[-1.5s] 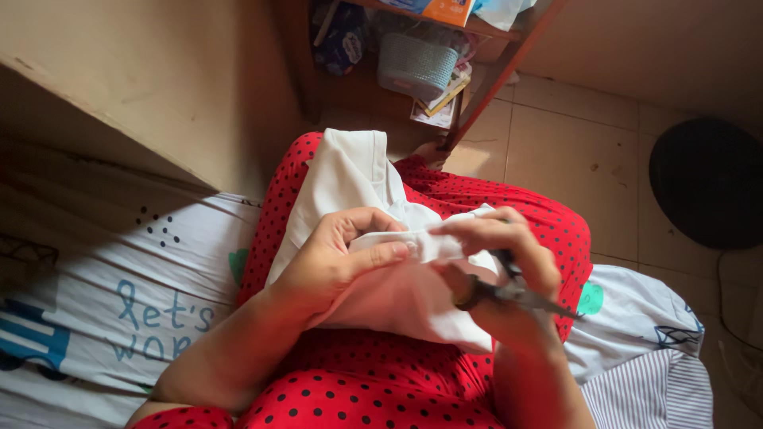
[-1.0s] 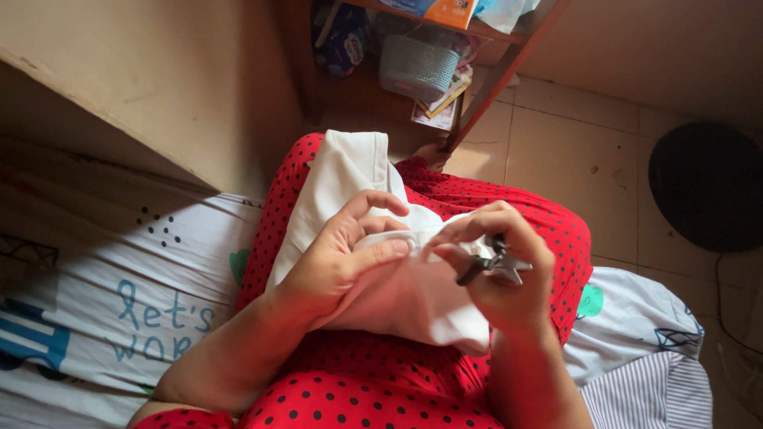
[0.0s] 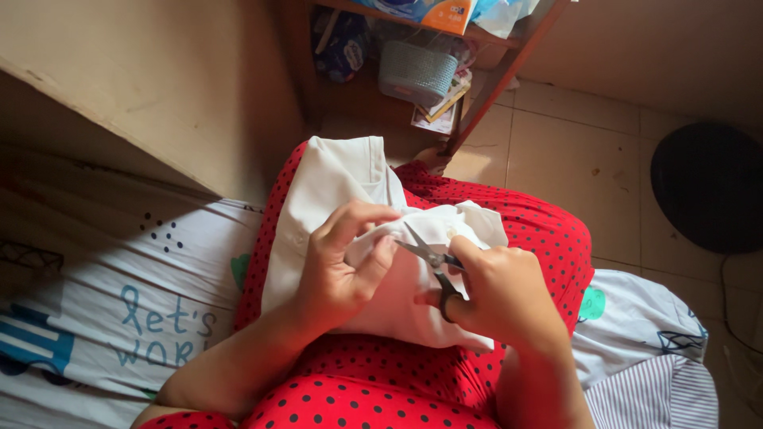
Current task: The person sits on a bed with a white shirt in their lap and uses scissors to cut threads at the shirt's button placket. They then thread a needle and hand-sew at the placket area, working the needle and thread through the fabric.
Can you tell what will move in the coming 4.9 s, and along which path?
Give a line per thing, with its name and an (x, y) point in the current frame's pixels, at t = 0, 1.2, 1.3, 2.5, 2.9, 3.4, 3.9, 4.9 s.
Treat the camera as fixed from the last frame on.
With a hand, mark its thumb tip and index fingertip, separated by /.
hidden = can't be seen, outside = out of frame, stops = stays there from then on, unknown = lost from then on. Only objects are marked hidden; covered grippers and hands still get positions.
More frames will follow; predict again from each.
white shirt: (399, 268) (375, 271) (375, 272) (377, 262) (379, 266) (392, 262) (394, 274) (393, 252)
black-handled scissors: (436, 262) (405, 257) (402, 256) (466, 205) (451, 220) (560, 204) (510, 247) (472, 220)
left hand: (390, 240)/(392, 218) (354, 234)/(366, 234) (356, 236)/(369, 238) (362, 195)/(351, 196) (378, 239)/(378, 227) (344, 248)/(332, 234) (332, 240)/(331, 262) (388, 292)/(397, 267)
right hand: (423, 294)/(458, 266) (406, 288)/(431, 255) (402, 288)/(429, 255) (429, 222)/(450, 188) (416, 235)/(440, 214) (503, 247)/(526, 217) (481, 256)/(491, 237) (421, 280)/(446, 250)

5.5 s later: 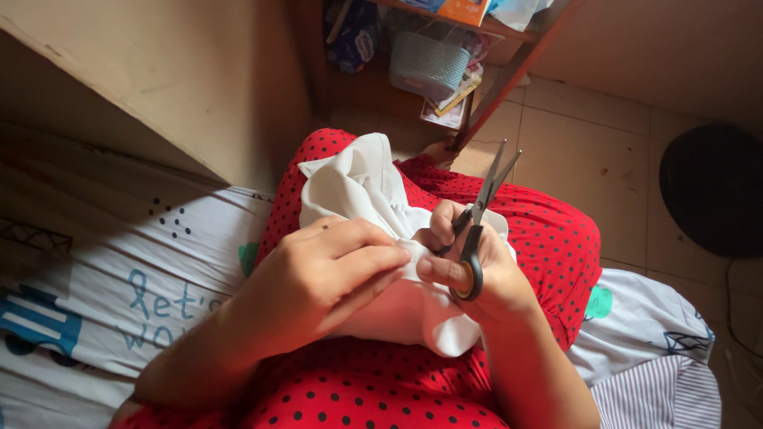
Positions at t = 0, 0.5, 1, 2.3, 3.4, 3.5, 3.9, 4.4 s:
white shirt: (399, 238) (404, 280) (400, 281) (414, 243) (379, 265) (378, 264) (379, 265) (371, 269)
black-handled scissors: (477, 214) (470, 219) (468, 223) (400, 285) (432, 270) (429, 266) (417, 250) (395, 226)
left hand: (391, 280)/(402, 256) (396, 262)/(395, 245) (388, 257)/(387, 242) (365, 223)/(369, 219) (376, 226)/(373, 228) (377, 222)/(373, 220) (374, 222)/(374, 211) (363, 214)/(363, 204)
right hand: (429, 268)/(453, 242) (419, 265)/(446, 241) (415, 265)/(439, 238) (442, 299)/(384, 343) (431, 315)/(476, 277) (429, 312)/(477, 276) (419, 295)/(469, 264) (405, 274)/(445, 222)

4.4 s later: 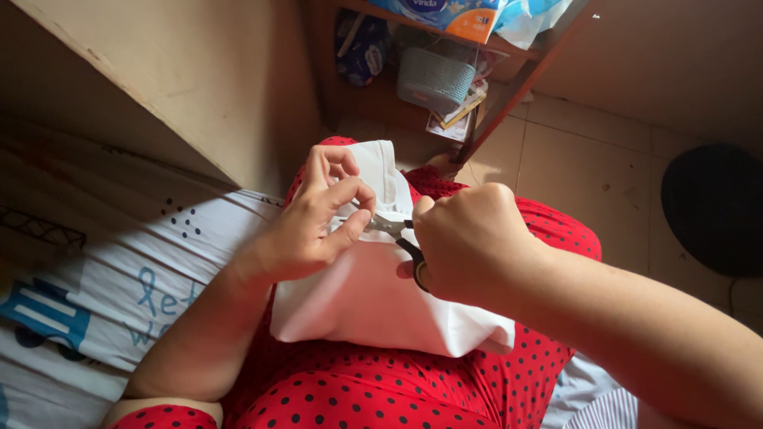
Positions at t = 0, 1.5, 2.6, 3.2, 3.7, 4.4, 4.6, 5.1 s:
white shirt: (376, 274) (381, 267) (413, 271) (405, 276) (398, 287) (398, 297) (397, 301) (399, 304)
black-handled scissors: (399, 232) (465, 207) (508, 197) (448, 287) (426, 287) (428, 281) stops
left hand: (369, 220)/(369, 210) (378, 218)/(396, 201) (387, 273)/(389, 263) (385, 265)/(380, 257) (388, 264)/(389, 253) (391, 264)/(402, 261) stops
right hand: (408, 280)/(449, 230) (416, 242)/(441, 220) (495, 223)/(490, 188) (447, 327)/(466, 287) (437, 331)/(454, 284) (459, 320)/(447, 258) (459, 316)/(444, 253) (469, 304)/(447, 250)

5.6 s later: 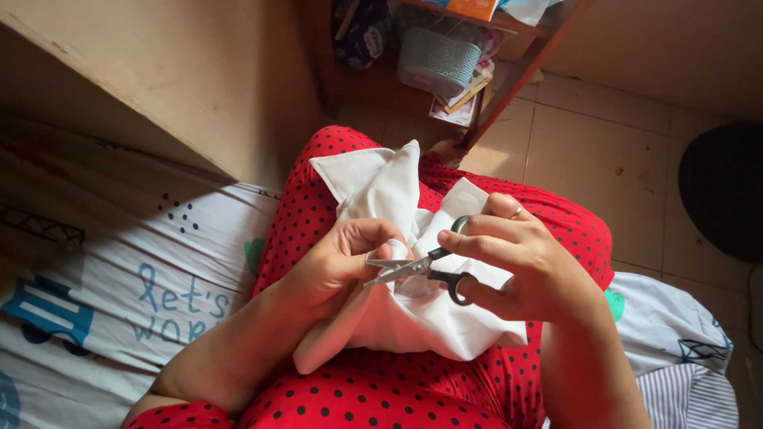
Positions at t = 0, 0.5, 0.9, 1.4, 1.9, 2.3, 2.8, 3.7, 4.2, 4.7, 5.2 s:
white shirt: (399, 298) (400, 276) (398, 265) (393, 278) (397, 280) (397, 282) (400, 286) stops
black-handled scissors: (426, 267) (496, 231) (531, 214) (528, 223) (516, 213) (527, 235) (488, 244) (432, 244) stops
left hand: (389, 249)/(399, 255) (391, 259)/(394, 253) (376, 225)/(369, 219) (320, 233)/(323, 262) (373, 266)/(380, 268) (380, 263)/(380, 270) (392, 260)/(397, 263) (373, 250)/(404, 249) (374, 244)/(397, 239) (375, 249)/(403, 245) (376, 249)/(402, 246)
right hand: (461, 284)/(446, 244) (451, 291)/(458, 219) (471, 257)/(490, 213) (479, 266)/(493, 226) (471, 254)/(482, 212) (461, 254)/(497, 210) (424, 259)/(448, 228) (435, 267)/(438, 225) (438, 271)/(441, 228) (448, 264)/(436, 229) (473, 253)/(445, 227)

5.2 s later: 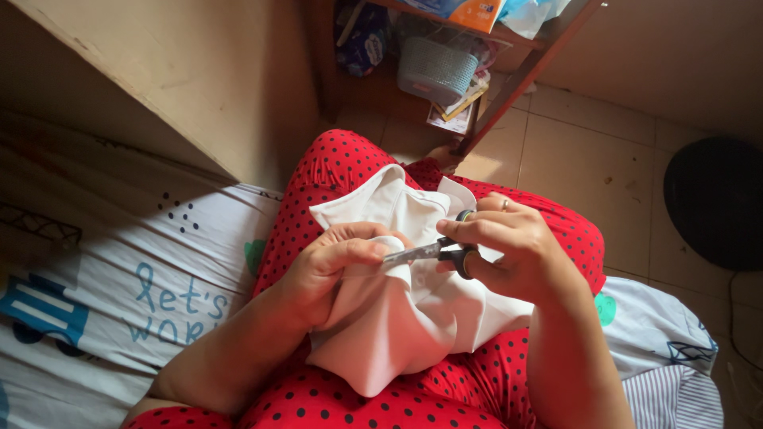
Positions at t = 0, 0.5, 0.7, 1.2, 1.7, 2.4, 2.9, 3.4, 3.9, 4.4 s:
white shirt: (405, 286) (406, 288) (405, 282) (391, 271) (409, 284) (408, 296) stops
black-handled scissors: (434, 251) (434, 255) (519, 201) (512, 207) (529, 210) (518, 278) (503, 234) (531, 256) (522, 241) (521, 252)
left hand: (377, 251)/(403, 248) (383, 252)/(399, 252) (392, 258)/(403, 263) (364, 230)/(365, 242) (348, 246)/(374, 257) (390, 282)/(371, 278) (398, 291)/(389, 285) (388, 283)/(375, 276) (389, 286)/(372, 278) (392, 281)/(379, 277)
right hand: (471, 256)/(445, 230) (449, 280)/(442, 235) (458, 249)/(467, 209) (457, 249)/(477, 210) (478, 241)/(497, 214) (442, 280)/(480, 244) (426, 269)/(458, 235) (444, 271)/(483, 239) (440, 267)/(470, 238) (440, 264)/(476, 238)

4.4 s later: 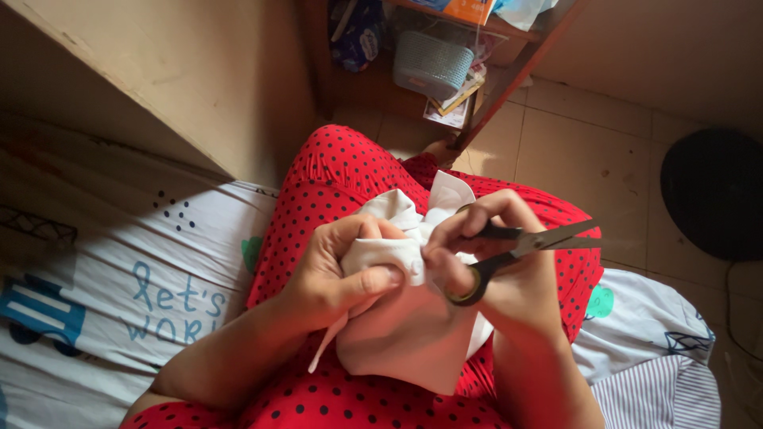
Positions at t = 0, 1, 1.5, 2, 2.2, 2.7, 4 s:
black-handled scissors: (519, 244) (530, 214) (507, 252) (531, 249) (514, 258) (514, 259) (430, 256)
left hand: (390, 276)/(377, 272) (399, 268)/(389, 264) (397, 268)/(385, 264) (391, 263)/(378, 239) (392, 262)/(380, 237) (390, 258)/(389, 225) (387, 252)/(375, 213)
right hand: (437, 258)/(474, 231) (458, 250)/(487, 219) (432, 256)/(469, 235) (448, 253)/(494, 227) (436, 255)/(477, 239) (431, 252)/(471, 237) (451, 290)/(451, 256)

